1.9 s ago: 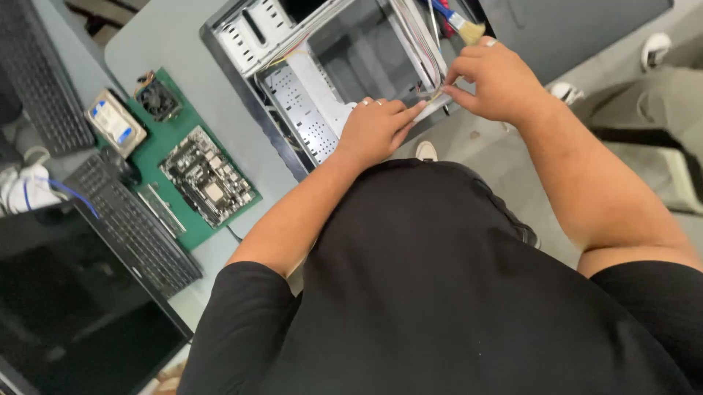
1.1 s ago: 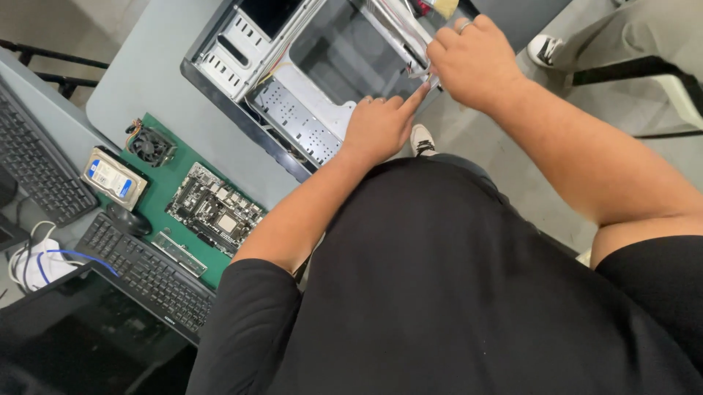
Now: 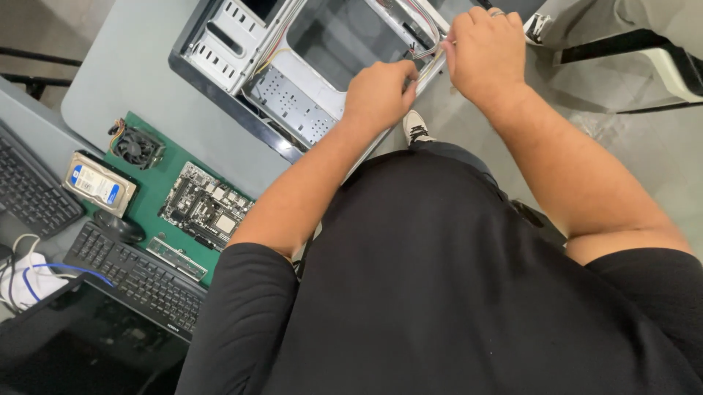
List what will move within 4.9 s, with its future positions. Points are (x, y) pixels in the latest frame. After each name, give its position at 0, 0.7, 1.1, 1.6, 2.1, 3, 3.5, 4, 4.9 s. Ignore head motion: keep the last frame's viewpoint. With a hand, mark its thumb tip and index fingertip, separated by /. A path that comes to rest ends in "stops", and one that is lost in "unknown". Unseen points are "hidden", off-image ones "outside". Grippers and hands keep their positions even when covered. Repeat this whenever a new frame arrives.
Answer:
bundle of thin coloured case wires: (432, 50) (432, 49) (433, 50) (432, 52) (432, 48) (437, 44) stops
left hand: (409, 84)/(411, 86) (400, 91)/(402, 101) (371, 115)/(379, 123) (385, 108)/(380, 118) (396, 97)/(388, 107) (417, 71)/(419, 81) (408, 97)/(424, 80) (394, 102)/(408, 100) (413, 82)/(419, 98)

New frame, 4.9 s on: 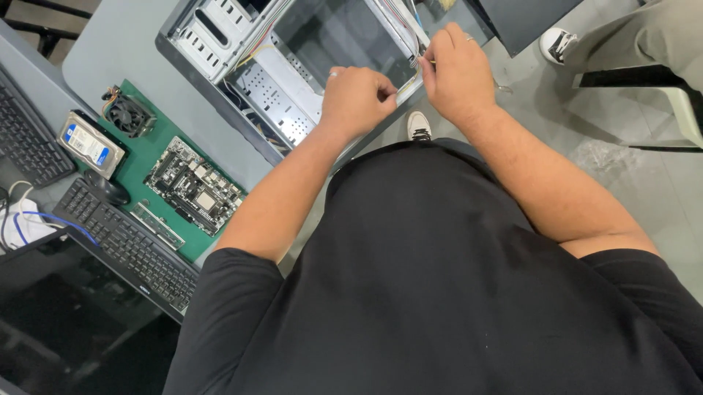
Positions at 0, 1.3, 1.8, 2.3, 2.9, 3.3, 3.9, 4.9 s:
bundle of thin coloured case wires: (417, 59) (413, 70) (396, 62) (388, 48) (416, 42) (388, 20) (386, 26) (376, 34)
left hand: (386, 95)/(390, 112) (379, 113)/(376, 113) (368, 117)/(369, 118) (414, 82)/(403, 70) (427, 65)/(416, 60) (423, 56)/(422, 54) (389, 21)/(387, 26) (252, 80)/(274, 63)
right hand: (426, 61)/(436, 60) (426, 68)/(423, 62) (401, 44)/(392, 50) (384, 47)/(375, 46) (363, 23)/(359, 24) (371, 19)/(365, 25) (377, 27)/(372, 34) (375, 26)/(376, 34)

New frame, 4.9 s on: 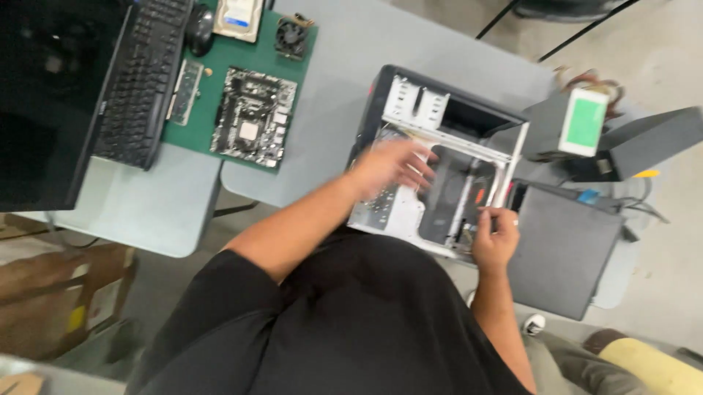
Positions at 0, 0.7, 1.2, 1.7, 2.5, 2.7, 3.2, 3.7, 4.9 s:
bundle of thin coloured case wires: (483, 214) (482, 229) (482, 229) (482, 229) (489, 248) (486, 246) (477, 242) (476, 242) (483, 237)
left hand: (420, 151)/(433, 158) (264, 134)/(255, 123) (350, 155)/(341, 175) (368, 180)/(366, 194) (486, 240)/(484, 248) (479, 227)/(481, 234) (461, 223)/(466, 231) (463, 231)/(471, 237) (471, 229)/(481, 216)
right hand: (488, 212)/(483, 214) (474, 201)/(467, 201) (474, 256)/(439, 242) unknown

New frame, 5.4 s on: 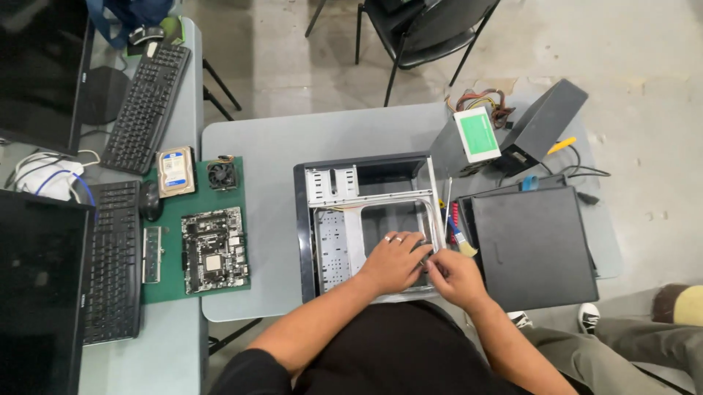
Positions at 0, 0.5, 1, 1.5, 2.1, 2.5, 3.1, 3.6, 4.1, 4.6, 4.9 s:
open metal computer case: (370, 227) (370, 227) (370, 227) (370, 227) (370, 227) (370, 227) (370, 227) (370, 227) (336, 187) (353, 214) (351, 225)
bundle of thin coloured case wires: (428, 257) (248, 159) stops
left hand: (422, 265)/(427, 245) (319, 263)/(297, 243) (317, 296)/(295, 261) (304, 282)/(276, 239) (273, 272)/(256, 228) (257, 206)/(248, 171) (339, 171)/(328, 150) (351, 153)/(320, 158) (307, 130)/(283, 152) (267, 192)/(276, 211) (279, 231)/(293, 240)
right hand: (427, 263)/(429, 266) (374, 271)/(378, 262) (377, 288)/(395, 296) (376, 296)/(395, 274) (358, 236)/(395, 227) (388, 166)/(387, 154) (373, 282)/(376, 286) (381, 237)/(366, 251) (402, 227)/(399, 232) (422, 215)/(438, 196) (418, 207)/(432, 194)

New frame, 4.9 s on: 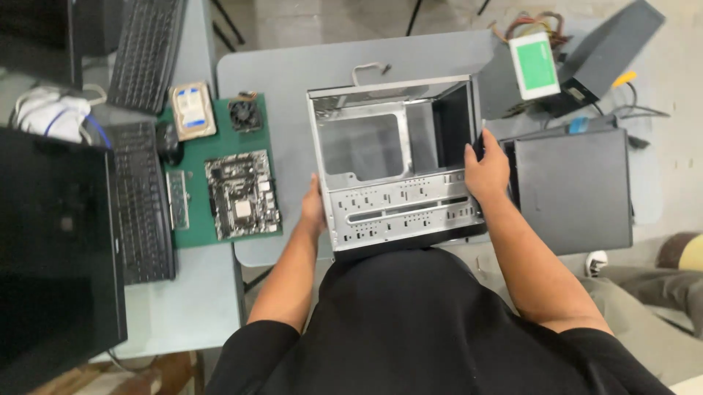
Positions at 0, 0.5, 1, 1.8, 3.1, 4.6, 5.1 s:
open metal computer case: (398, 165) (383, 161) (405, 137) (414, 160) (365, 139) (420, 132) (417, 138)
bundle of thin coloured case wires: (368, 69) (368, 69) (368, 69) (368, 69) (309, 203) (467, 207) (494, 198)
left hand: (316, 172)/(327, 182) (327, 198)/(330, 205) (326, 142)/(314, 122) (332, 185)/(330, 173) (338, 166)/(348, 187) (476, 178)/(470, 179) (477, 186)/(477, 181)
right hand: (469, 146)/(484, 132) (455, 131)/(467, 115) (443, 105)/(441, 85) (460, 190)/(465, 173) (471, 191)/(490, 211) (545, 180)/(565, 167) (422, 160)/(431, 139)

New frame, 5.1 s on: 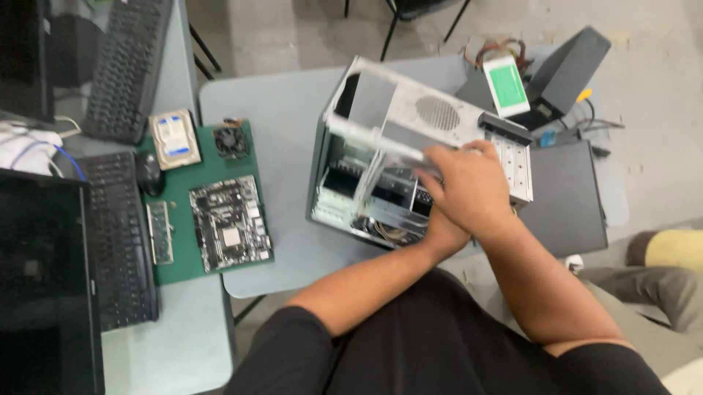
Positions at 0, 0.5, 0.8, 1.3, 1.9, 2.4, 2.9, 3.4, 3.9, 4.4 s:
open metal computer case: (417, 156) (410, 152) (405, 158) (403, 154) (412, 159) (407, 155) (406, 167) (405, 165) stops
bundle of thin coloured case wires: (495, 209) (517, 200) (517, 200) (511, 189) (514, 188) (506, 193) (391, 214) (390, 213) (368, 205) (371, 208)
left hand: (472, 199)/(471, 194) (377, 192)/(361, 187) (396, 189)/(399, 189) (396, 196)/(394, 197) (411, 196)/(402, 202) (408, 193)/(397, 200) (406, 194)/(399, 201) (404, 195)/(399, 199) (366, 209)/(365, 201) (369, 214)/(362, 198)
right hand: (421, 177)/(428, 156) (416, 178)/(423, 168) (415, 186)/(418, 175) (460, 207)/(461, 202) (496, 184)/(492, 183) (491, 183)/(499, 185) (381, 222)/(379, 208) (371, 214)/(383, 219) (373, 214)/(368, 206) (376, 214)/(374, 211)

